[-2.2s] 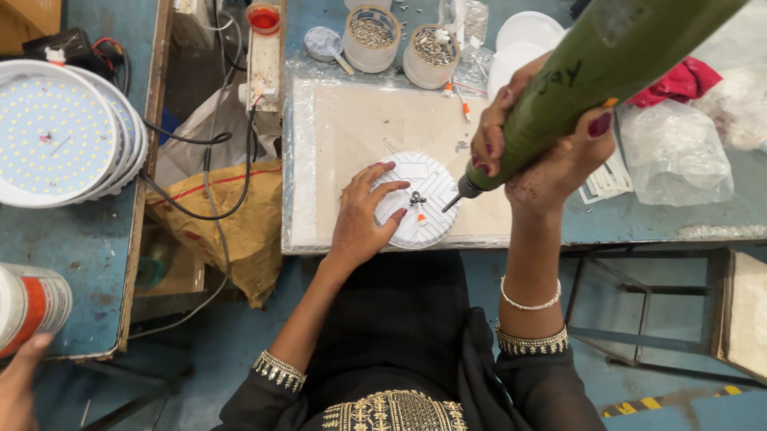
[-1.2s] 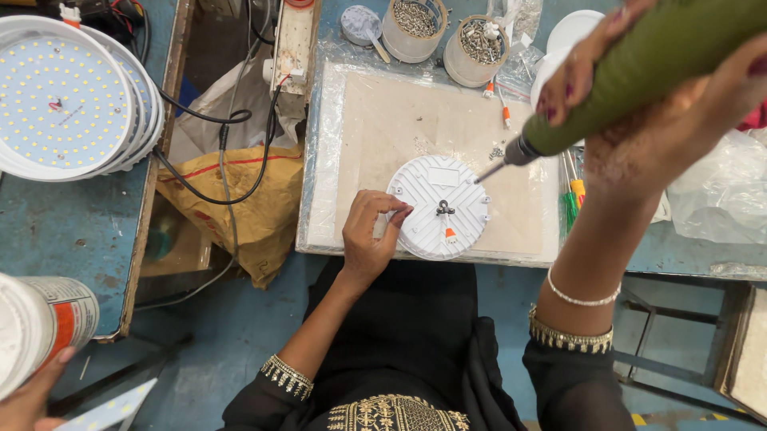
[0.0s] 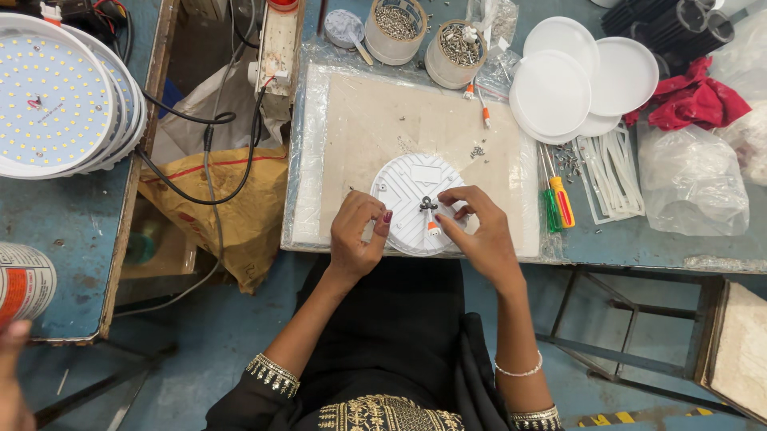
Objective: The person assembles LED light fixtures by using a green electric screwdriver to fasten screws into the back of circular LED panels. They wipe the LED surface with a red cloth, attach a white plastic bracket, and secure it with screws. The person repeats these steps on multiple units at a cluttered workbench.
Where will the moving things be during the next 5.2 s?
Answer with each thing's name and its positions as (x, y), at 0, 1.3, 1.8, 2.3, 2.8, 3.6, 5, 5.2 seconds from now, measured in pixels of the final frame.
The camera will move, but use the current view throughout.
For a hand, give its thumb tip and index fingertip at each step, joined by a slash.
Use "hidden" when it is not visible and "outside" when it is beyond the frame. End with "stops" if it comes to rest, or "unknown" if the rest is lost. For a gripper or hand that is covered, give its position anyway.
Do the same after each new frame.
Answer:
small black cable clamp: (428, 206) (436, 200) (446, 195) (454, 225) (484, 304) (528, 256) (450, 232) (447, 235)
left hand: (389, 213)/(380, 220) (398, 219)/(388, 226) (395, 219)/(387, 228) (394, 216)/(387, 222) (408, 218)/(397, 221) (433, 261)/(445, 234) (449, 243)/(442, 234) (449, 253)/(442, 243)
right hand: (439, 217)/(444, 197) (440, 210)/(441, 200) (450, 204)/(451, 195) (459, 229)/(463, 224) (505, 304)/(508, 306) (544, 253)/(549, 245) (468, 247)/(471, 236) (467, 255)/(470, 245)

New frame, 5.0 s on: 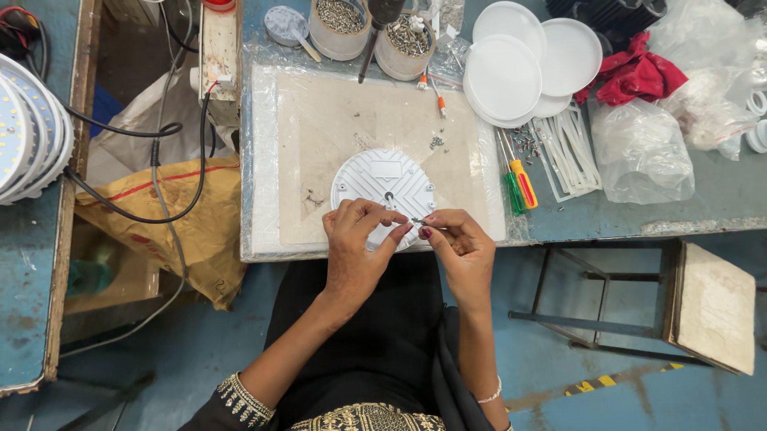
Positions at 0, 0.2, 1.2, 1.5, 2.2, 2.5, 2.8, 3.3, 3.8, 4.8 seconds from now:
small black cable clamp: (417, 221) (416, 230) (423, 235) (422, 236) (424, 232) (420, 242) (420, 244) (445, 272) (444, 282) (444, 305)
left hand: (409, 230)/(401, 221) (409, 240)/(401, 230) (413, 244)/(409, 236) (412, 244)/(407, 236) (418, 249)/(418, 234) (418, 256)/(418, 242) (416, 257)/(415, 243) (444, 286)/(441, 266) (442, 295)/(439, 270) (433, 319)/(431, 296)
right hand: (430, 232)/(431, 221) (428, 240)/(430, 230) (434, 245)/(435, 238) (431, 244)/(432, 239) (426, 245)/(435, 240) (426, 257)/(434, 254) (429, 263)/(433, 255) (500, 317)/(497, 275) (491, 351)/(463, 279) (451, 308)/(453, 294)

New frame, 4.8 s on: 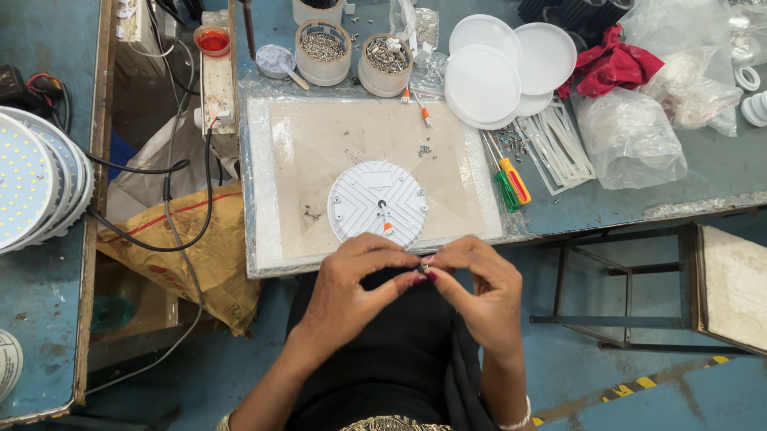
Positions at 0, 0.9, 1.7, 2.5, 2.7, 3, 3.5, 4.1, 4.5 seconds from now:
small black cable clamp: (423, 268) (374, 86) (336, 53) (370, 48) (369, 49) (371, 48) (373, 47) (375, 76) (384, 81)
left hand: (413, 282)/(410, 261) (370, 88)/(373, 87) (337, 53)/(338, 49) (348, 50)/(356, 53) (346, 47)/(355, 51) (348, 48)/(357, 50) (351, 50)/(358, 50) (360, 73)/(367, 69) (375, 85)/(382, 76)
right hand: (430, 271)/(431, 258) (399, 54)/(399, 47) outside (380, 41)/(385, 42) (379, 45)/(385, 46) (383, 48)/(390, 53) (390, 53)/(394, 58) (384, 80)/(384, 76) (389, 84)/(395, 80)

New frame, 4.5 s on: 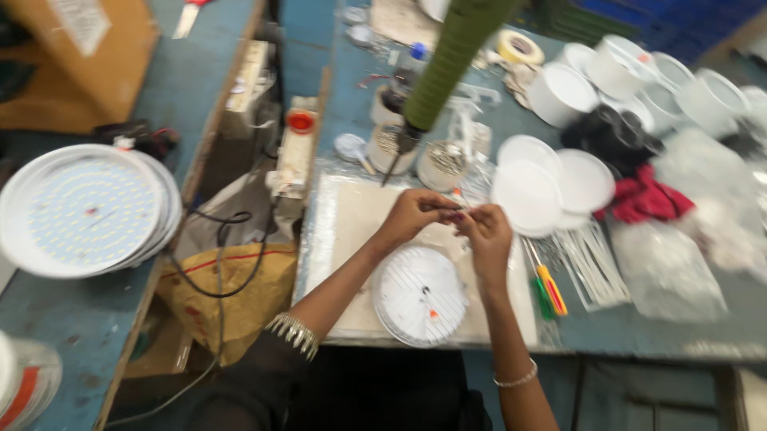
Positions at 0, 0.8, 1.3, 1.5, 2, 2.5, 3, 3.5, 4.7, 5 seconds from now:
green electric screwdriver: (453, 57) (453, 57) (453, 57) (453, 57) (453, 57) (453, 57) (453, 57) (453, 57) (506, 142) (621, 196)
small black cable clamp: (463, 212) (472, 333) (441, 326) (436, 327) (432, 325) (430, 328) (433, 332) (433, 334) (437, 341) (430, 328)
left hand: (454, 214)/(461, 207) (434, 375)/(457, 347) (432, 394)/(450, 367) (431, 392)/(448, 366) (429, 385)/(446, 362) (422, 333)/(429, 323) (425, 336)/(427, 330) (430, 336)/(426, 330) (431, 352)/(429, 343) (425, 339)/(423, 329)
right hand: (466, 215)/(472, 212) (479, 336)/(476, 333) (454, 333)/(451, 325) (446, 334)/(445, 326) (444, 332)/(439, 326) (449, 335)/(439, 331) (448, 341)/(440, 333) (445, 342)/(439, 331) (569, 123)/(531, 138) (710, 314)/(563, 275)

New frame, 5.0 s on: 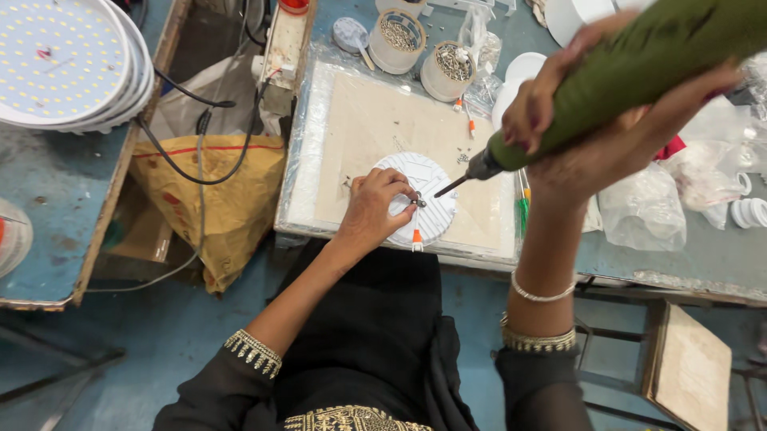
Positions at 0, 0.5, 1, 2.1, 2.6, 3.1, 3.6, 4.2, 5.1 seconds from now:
green electric screwdriver: (623, 78) (578, 90) (564, 96) (573, 104) (578, 100) (577, 108) (571, 112) (589, 113) (606, 109)
left hand: (413, 211)/(411, 201) (413, 203)/(412, 192) (413, 201)/(411, 191) (412, 207)/(411, 198) (417, 203)/(418, 192) (419, 203)/(420, 196) (419, 206)/(420, 195) (398, 194)/(414, 168) (397, 193)/(416, 167)
right hand: (696, 101)/(566, 96) (632, 143)/(537, 111) (623, 147)/(540, 112) (617, 146)/(534, 114) (642, 148)/(551, 117) (616, 152)/(533, 126) (602, 150)/(526, 125) (603, 149)/(528, 129) (641, 149)/(544, 122)

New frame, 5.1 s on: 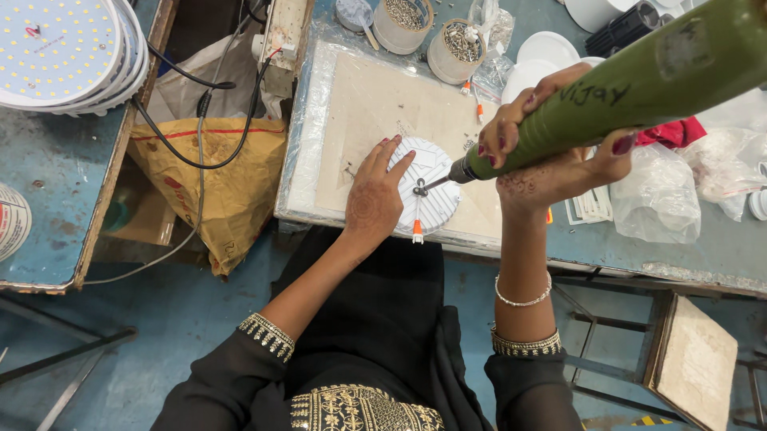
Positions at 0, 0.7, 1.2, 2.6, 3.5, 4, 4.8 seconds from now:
green electric screwdriver: (605, 98) (598, 111) (585, 100) (602, 106) (586, 99) (572, 106) (606, 116)
right hand: (645, 143)/(542, 111) (553, 149)/(529, 124) (498, 135)/(507, 123) (533, 123)/(541, 103) (513, 113)/(524, 98) (496, 123)/(506, 113) (542, 130)/(548, 110)

